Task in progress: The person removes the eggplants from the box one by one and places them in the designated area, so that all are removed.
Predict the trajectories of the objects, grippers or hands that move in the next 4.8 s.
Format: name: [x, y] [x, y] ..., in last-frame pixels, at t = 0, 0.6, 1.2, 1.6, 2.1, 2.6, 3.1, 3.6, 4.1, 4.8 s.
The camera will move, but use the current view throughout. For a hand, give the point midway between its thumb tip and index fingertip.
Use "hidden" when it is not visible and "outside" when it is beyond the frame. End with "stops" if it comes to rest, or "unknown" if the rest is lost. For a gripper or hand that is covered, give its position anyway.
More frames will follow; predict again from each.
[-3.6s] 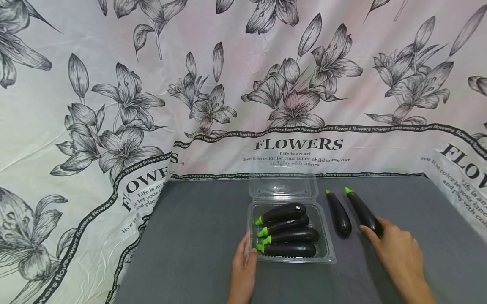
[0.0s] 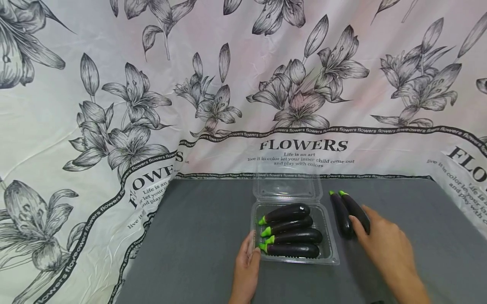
dark purple eggplant with green stem: [287, 213] [287, 213] [287, 213] [287, 213] [287, 213] [287, 213] [287, 213] [286, 213] [289, 210] [296, 205]
right hand: [359, 211] [345, 205] [323, 204] [308, 208] [300, 211] [300, 210] [301, 209] [302, 210] [306, 210] [313, 208]

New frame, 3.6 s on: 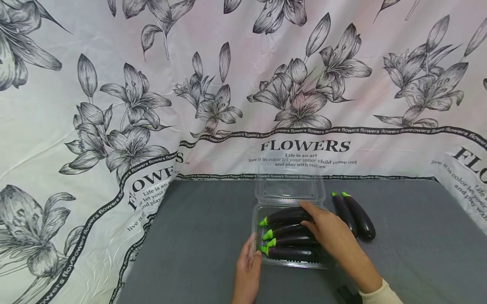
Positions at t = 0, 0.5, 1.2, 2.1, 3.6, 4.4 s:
dark purple eggplant with green stem: [288, 215] [290, 212] [298, 207] [308, 204] [322, 203] [332, 203]
right hand: [304, 212] [308, 212] [315, 210] [326, 208] [340, 207] [348, 207]

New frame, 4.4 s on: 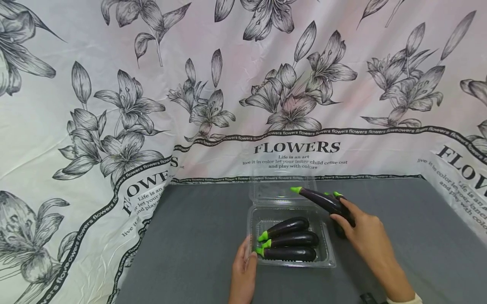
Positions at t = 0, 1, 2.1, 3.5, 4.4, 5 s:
dark purple eggplant with green stem: [323, 202] [336, 198] [352, 199] [367, 205] [371, 209] [371, 211]
right hand: [339, 206] [352, 205] [366, 209] [379, 215] [382, 219] [382, 219]

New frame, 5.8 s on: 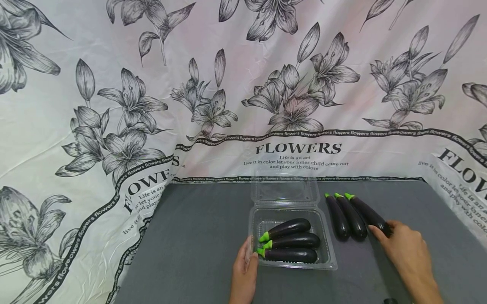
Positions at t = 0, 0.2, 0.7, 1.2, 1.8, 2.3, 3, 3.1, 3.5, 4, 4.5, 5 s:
right hand: [383, 224] [382, 224] [381, 223] [381, 223] [376, 215] [352, 215] [324, 229] [323, 231] [317, 234] [312, 237] stops

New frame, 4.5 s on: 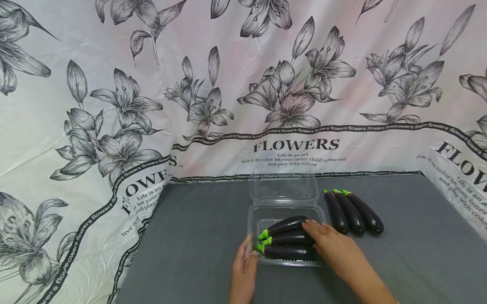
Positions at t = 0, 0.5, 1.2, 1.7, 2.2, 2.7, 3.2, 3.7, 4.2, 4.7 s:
dark purple eggplant with green stem: [292, 238] [292, 237] [292, 236] [292, 233] [293, 228] [295, 221] [300, 216] [305, 213] [309, 212] [319, 214]
right hand: [312, 236] [310, 235] [309, 235] [311, 232] [313, 229] [315, 225] [320, 222] [324, 222] [327, 223] [336, 226]

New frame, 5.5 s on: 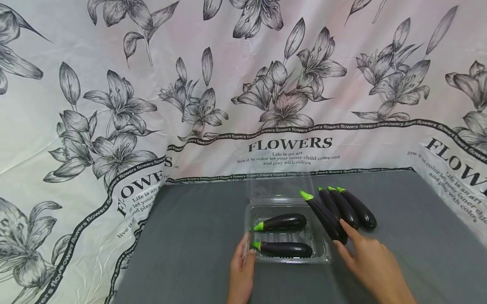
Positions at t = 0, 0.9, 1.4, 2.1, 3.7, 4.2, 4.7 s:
dark purple eggplant with green stem: [326, 218] [338, 228] [346, 234] [352, 246] [359, 267] [357, 268] [355, 269]
right hand: [340, 229] [351, 243] [358, 252] [363, 266] [370, 289] unknown

